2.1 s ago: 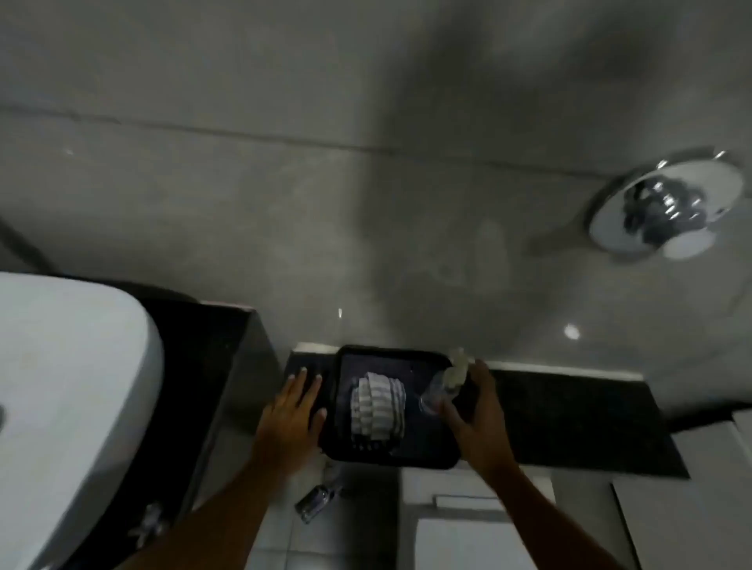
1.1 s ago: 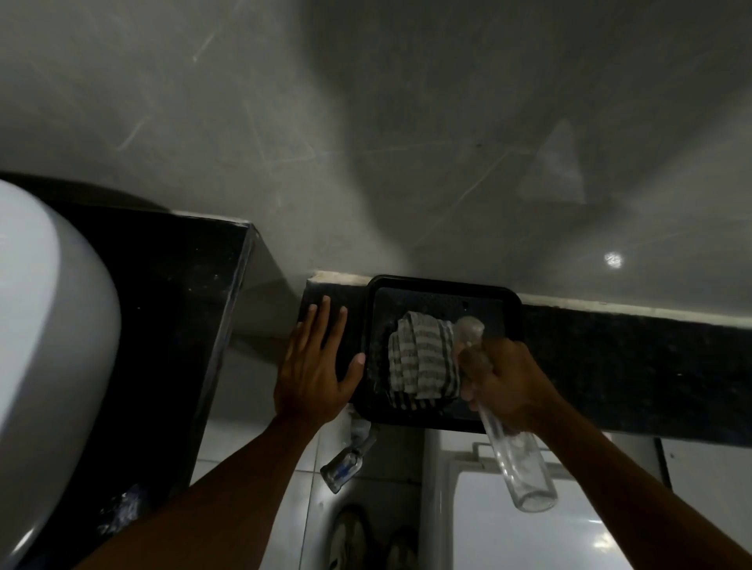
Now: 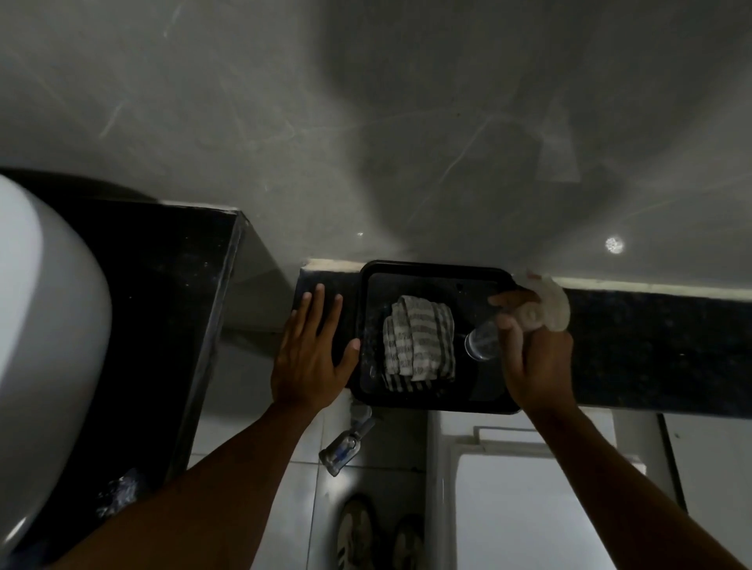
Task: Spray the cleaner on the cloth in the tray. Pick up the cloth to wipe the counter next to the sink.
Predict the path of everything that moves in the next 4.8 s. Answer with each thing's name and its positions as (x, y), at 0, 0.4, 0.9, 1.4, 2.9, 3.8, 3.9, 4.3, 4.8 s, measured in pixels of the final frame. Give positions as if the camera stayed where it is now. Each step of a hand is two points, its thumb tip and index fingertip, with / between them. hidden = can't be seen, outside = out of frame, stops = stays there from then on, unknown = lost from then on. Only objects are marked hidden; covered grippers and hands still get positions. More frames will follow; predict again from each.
grey and white striped cloth: (418, 341) (418, 341) (415, 327) (306, 356) (149, 453) (134, 483) (91, 561) outside outside
left hand: (354, 336)/(334, 298) (363, 347)/(350, 304) (405, 386)/(405, 345) (300, 504)/(286, 436) outside outside outside outside outside
right hand: (507, 310)/(496, 307) (478, 393)/(501, 377) (405, 349)/(417, 334) (301, 380)/(308, 332) (95, 523)/(67, 455) (56, 553)/(51, 481) outside outside outside

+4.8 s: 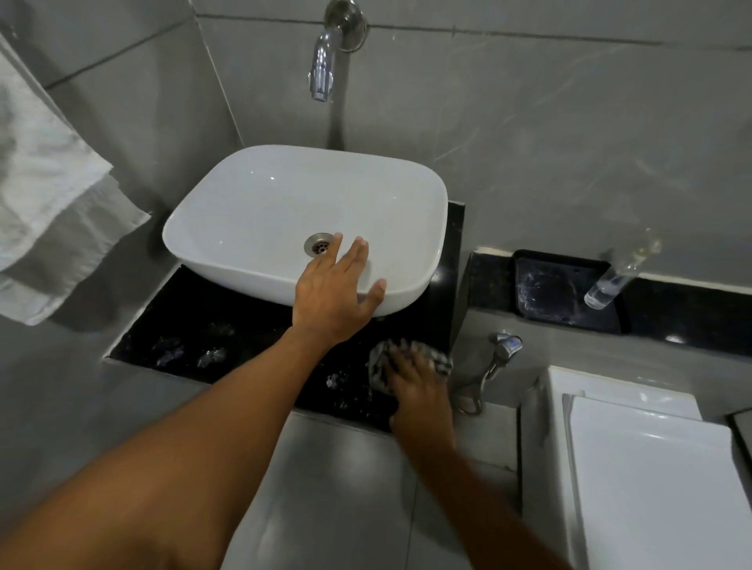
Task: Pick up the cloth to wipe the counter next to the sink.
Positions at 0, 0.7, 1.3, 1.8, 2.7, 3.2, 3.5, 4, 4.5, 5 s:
grey and white striped cloth: (407, 365) (410, 383) (266, 332) (246, 358) (154, 335) (429, 360) (262, 344) (230, 364) (434, 407) (175, 333)
left hand: (380, 277)/(359, 244) (450, 398)/(435, 363) (285, 342)/(285, 320) (272, 358)/(263, 334) (185, 332)/(177, 315) (448, 377)/(448, 359) (286, 360)/(291, 336) (257, 369)/(248, 345) (461, 432)/(460, 398) (197, 336)/(190, 318)
right hand: (400, 426)/(387, 371) (384, 231)/(424, 204) (379, 241)/(420, 211) (384, 247)/(421, 220) (385, 241)/(419, 210) (388, 239)/(421, 209) stops

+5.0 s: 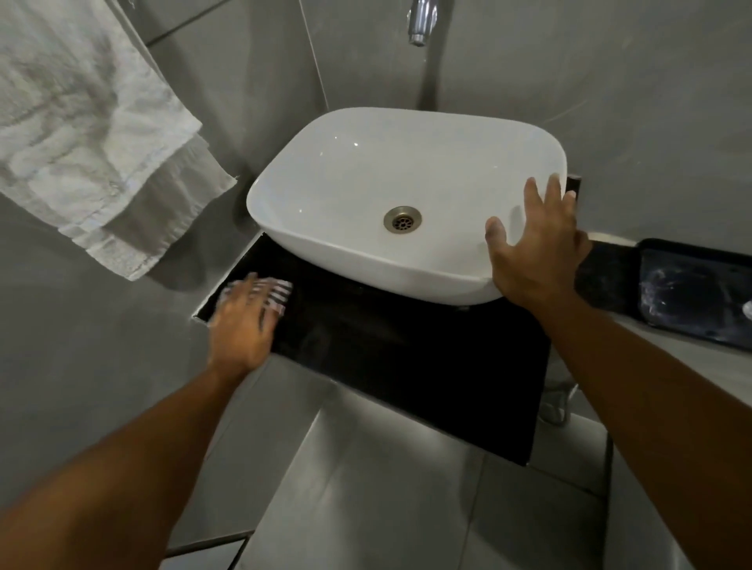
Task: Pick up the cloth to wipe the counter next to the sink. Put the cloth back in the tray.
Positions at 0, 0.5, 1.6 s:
grey and white striped cloth: (253, 301) (385, 351) (641, 294)
left hand: (272, 306)/(267, 287) (419, 360)/(401, 326) (611, 326)/(632, 293)
right hand: (492, 217)/(533, 178) (494, 216)/(535, 178) (650, 325)/(655, 283)

